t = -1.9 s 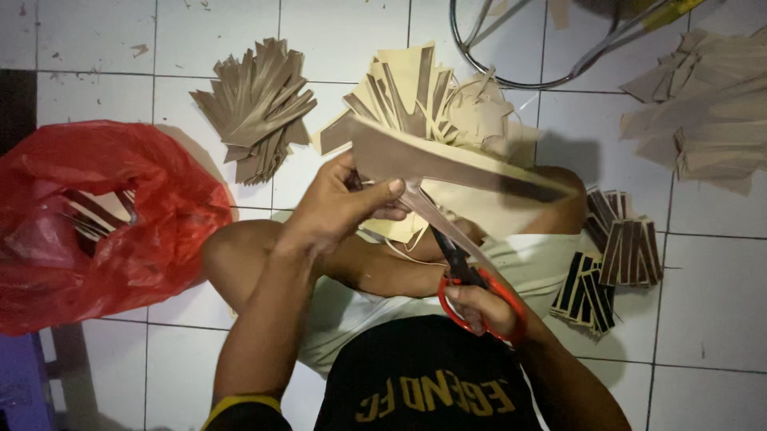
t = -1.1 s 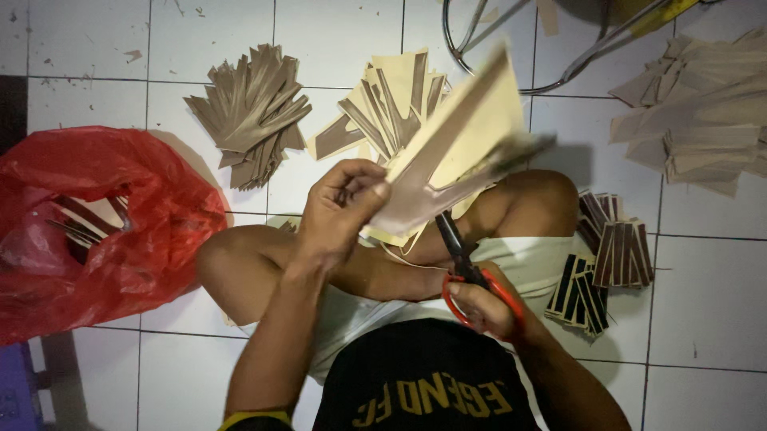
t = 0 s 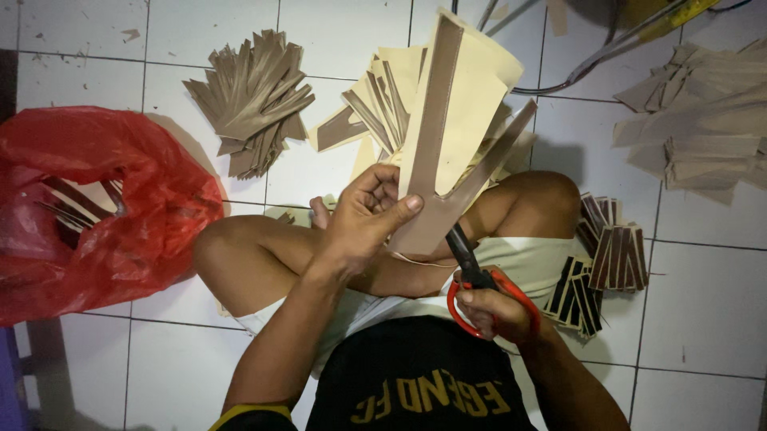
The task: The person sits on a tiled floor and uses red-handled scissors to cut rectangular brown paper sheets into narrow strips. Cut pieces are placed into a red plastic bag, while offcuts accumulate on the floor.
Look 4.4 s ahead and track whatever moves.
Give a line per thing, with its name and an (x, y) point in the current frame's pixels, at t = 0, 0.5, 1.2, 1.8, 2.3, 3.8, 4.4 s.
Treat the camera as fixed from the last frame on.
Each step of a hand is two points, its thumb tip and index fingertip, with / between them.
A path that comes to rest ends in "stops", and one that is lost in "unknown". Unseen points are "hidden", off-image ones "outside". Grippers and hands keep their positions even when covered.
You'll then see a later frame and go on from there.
red-handled scissors: (475, 277) (470, 280) (460, 268) (457, 263) (460, 255) (451, 268) (457, 270)
brown V-shaped piece with cream backing: (439, 195) (437, 203) (440, 225) (445, 264) (455, 286) (377, 83) (387, 97)
left hand: (417, 199)/(413, 182) (418, 191)/(419, 166) (418, 190)/(395, 140) (418, 186)/(410, 149) (428, 184)/(425, 170) (419, 188)/(418, 168) (417, 184)/(408, 145)
right hand: (466, 291)/(455, 291) (455, 292)/(465, 309) (447, 277)/(444, 302) (449, 275)/(425, 281) (450, 275)/(434, 279) (439, 283)/(444, 297) (446, 281)/(447, 293)

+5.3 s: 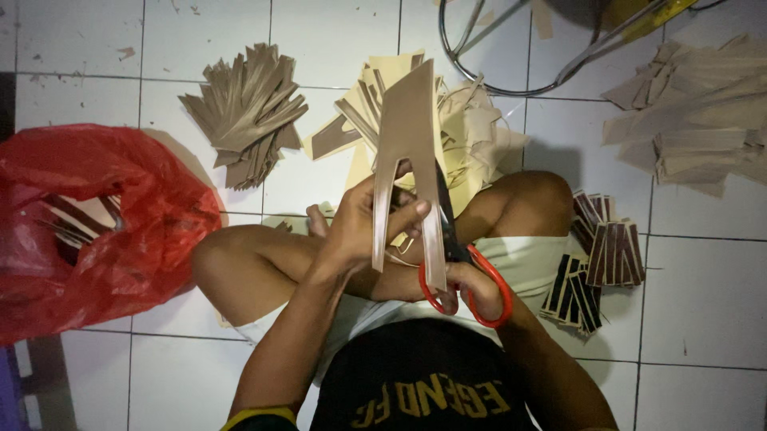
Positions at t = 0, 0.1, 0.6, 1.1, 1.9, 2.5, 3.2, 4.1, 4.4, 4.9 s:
red-handled scissors: (455, 254) (459, 257) (456, 258) (456, 262) (470, 249) (471, 254) (505, 258) (467, 272) (453, 274) (454, 276)
brown V-shaped piece with cream backing: (405, 156) (399, 160) (409, 195) (412, 218) (406, 241) (400, 250) (247, 125) stops
brown V-shaped piece with cream backing: (334, 136) (334, 136) (334, 136) (334, 136) (334, 136) (334, 136) (334, 136) (372, 168) (371, 155) (380, 157)
left hand: (421, 208)/(415, 174) (419, 208)/(415, 184) (415, 184)/(413, 162) (413, 187)/(406, 152) (409, 203)/(408, 182) (394, 214)/(397, 194) (313, 127)/(290, 99) (395, 208)/(400, 194) (406, 198)/(407, 185) (416, 206)/(414, 195)
right hand: (448, 271)/(442, 291) (448, 270)/(445, 287) (446, 273)/(441, 294) (445, 274)/(439, 296) (452, 257)/(459, 280) (454, 256)/(462, 275) (490, 258)/(491, 282) (451, 282)/(449, 292) (445, 289)/(441, 294) (448, 291)/(447, 308)

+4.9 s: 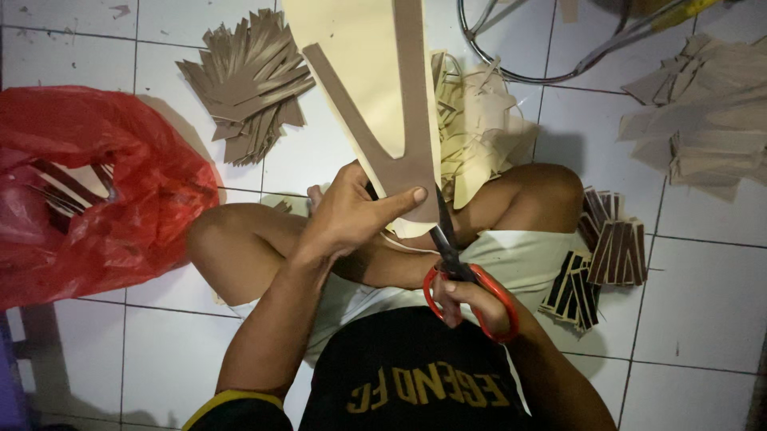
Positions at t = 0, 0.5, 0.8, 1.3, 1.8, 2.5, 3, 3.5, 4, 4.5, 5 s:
red-handled scissors: (455, 268) (457, 266) (462, 260) (463, 252) (466, 238) (471, 226) (526, 211) (450, 247) stops
brown V-shaped piece with cream backing: (388, 141) (398, 163) (400, 173) (407, 194) (417, 219) (421, 251) (351, 248) (322, 110) (386, 86) (435, 75) (434, 118)
left hand: (423, 196)/(421, 183) (421, 181)/(414, 172) (424, 185)/(419, 172) (433, 200)/(424, 187) (435, 205)/(423, 198) (439, 240)/(429, 221) (404, 248)/(405, 219) (416, 166)/(410, 147) (411, 167)/(396, 132) (429, 190)/(424, 149) (422, 184)/(423, 145)
right hand: (449, 283)/(446, 300) (447, 282)/(444, 295) (449, 271)/(457, 299) (459, 266)/(440, 276) (462, 241)/(436, 249) (462, 234)/(449, 268) (487, 212)/(472, 212) (436, 255)/(431, 252) (438, 255)/(443, 275) (448, 263)/(453, 286) (438, 263)/(438, 284)

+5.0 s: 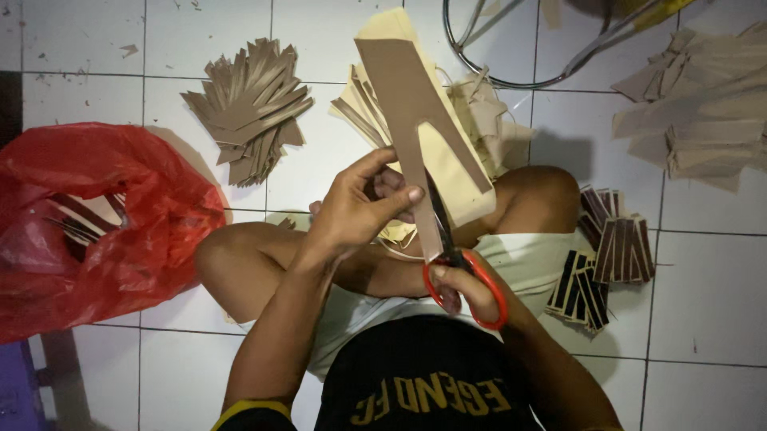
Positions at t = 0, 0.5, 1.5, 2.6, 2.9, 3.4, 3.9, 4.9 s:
red-handled scissors: (453, 256) (453, 256) (461, 262) (476, 280) (481, 282) (478, 280) stops
brown V-shaped piece with cream backing: (422, 129) (424, 160) (430, 169) (431, 200) (430, 206) (437, 201) (441, 190) (448, 209)
left hand: (417, 192)/(416, 156) (414, 190)/(413, 153) (393, 178)/(391, 166) (400, 199)/(408, 179) (406, 203)/(414, 184) (411, 199)/(417, 183) (414, 192)/(416, 178) (425, 192)/(415, 158)
right hand: (439, 270)/(441, 290) (442, 276)/(444, 295) (450, 276)/(452, 292) (474, 302)/(474, 306) (477, 303)/(482, 310) (468, 298)/(477, 309) (464, 293)/(471, 307) (451, 276)/(436, 283)

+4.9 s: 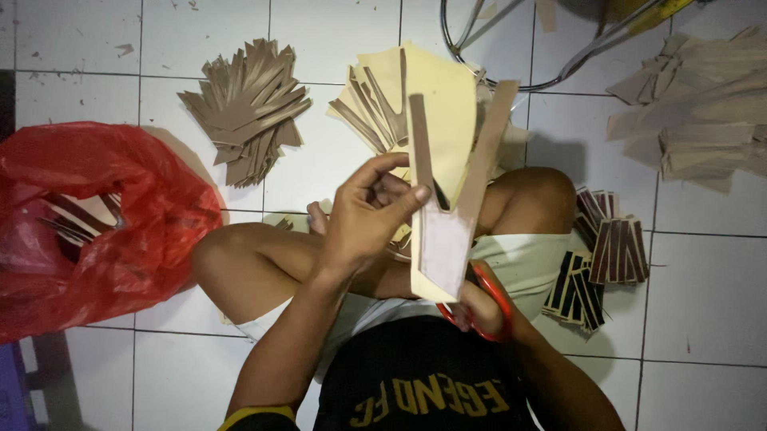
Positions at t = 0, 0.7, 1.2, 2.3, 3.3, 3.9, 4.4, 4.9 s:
red-handled scissors: (472, 278) (461, 259) (454, 249) (480, 250) (446, 254) (447, 249) (447, 270) (450, 264)
brown V-shaped piece with cream backing: (446, 210) (455, 249) (452, 264) (380, 275) (375, 119) (389, 141) (380, 173) (388, 192)
left hand: (423, 193)/(413, 159) (428, 198)/(419, 166) (425, 188)/(423, 179) (400, 206)/(408, 202) (412, 200)/(408, 160) (419, 206)/(399, 158) (389, 174)/(385, 148) (400, 185)/(399, 154)
right hand: (449, 277)/(433, 284) (443, 274)/(429, 270) (438, 274)/(429, 276) (472, 262)/(474, 274) (433, 270)/(443, 286) (434, 265)/(442, 282) (437, 285)/(438, 301) (437, 281)/(439, 300)

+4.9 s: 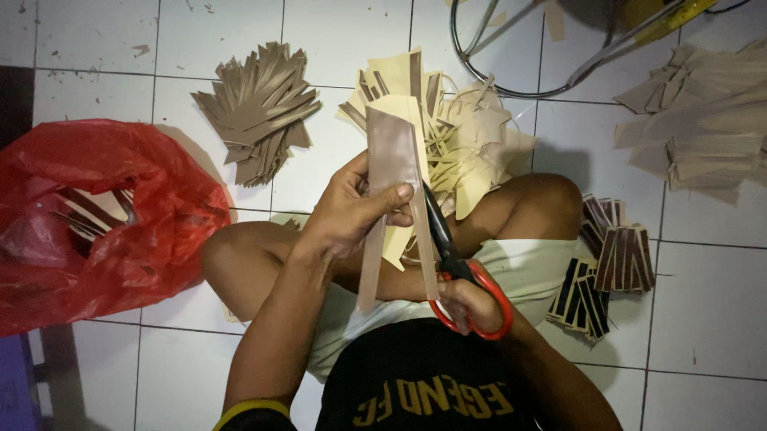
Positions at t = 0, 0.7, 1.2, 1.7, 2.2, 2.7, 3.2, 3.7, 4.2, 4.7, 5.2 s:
red-handled scissors: (455, 267) (456, 265) (458, 250) (457, 243) (461, 256) (483, 253) (520, 262) (518, 266) (496, 259) (458, 267) (463, 273)
brown V-shaped piece with cream backing: (395, 194) (404, 200) (413, 219) (422, 238) (408, 251) (389, 235) (241, 117) (258, 123) stops
brown V-shaped piece with cream backing: (395, 81) (395, 81) (395, 81) (395, 81) (395, 81) (395, 81) (395, 81) (399, 67) (374, 75) (358, 144) (376, 158)
left hand: (409, 187)/(408, 157) (414, 188)/(407, 153) (426, 206)/(413, 157) (428, 197)/(419, 166) (431, 220)/(430, 211) (404, 208)/(405, 200) (230, 137)/(199, 133) (428, 128)/(383, 114) (414, 149)/(409, 150) (416, 185)/(417, 175) (422, 192)/(421, 173)
right hand: (442, 284)/(444, 303) (444, 278)/(441, 294) (444, 261)/(441, 280) (440, 263)/(433, 282) (450, 272)/(449, 269) (468, 261)/(473, 283) (504, 266)/(504, 287) (502, 267)/(501, 285) (478, 266)/(477, 272) (447, 283)/(451, 299) (456, 293)/(456, 309)

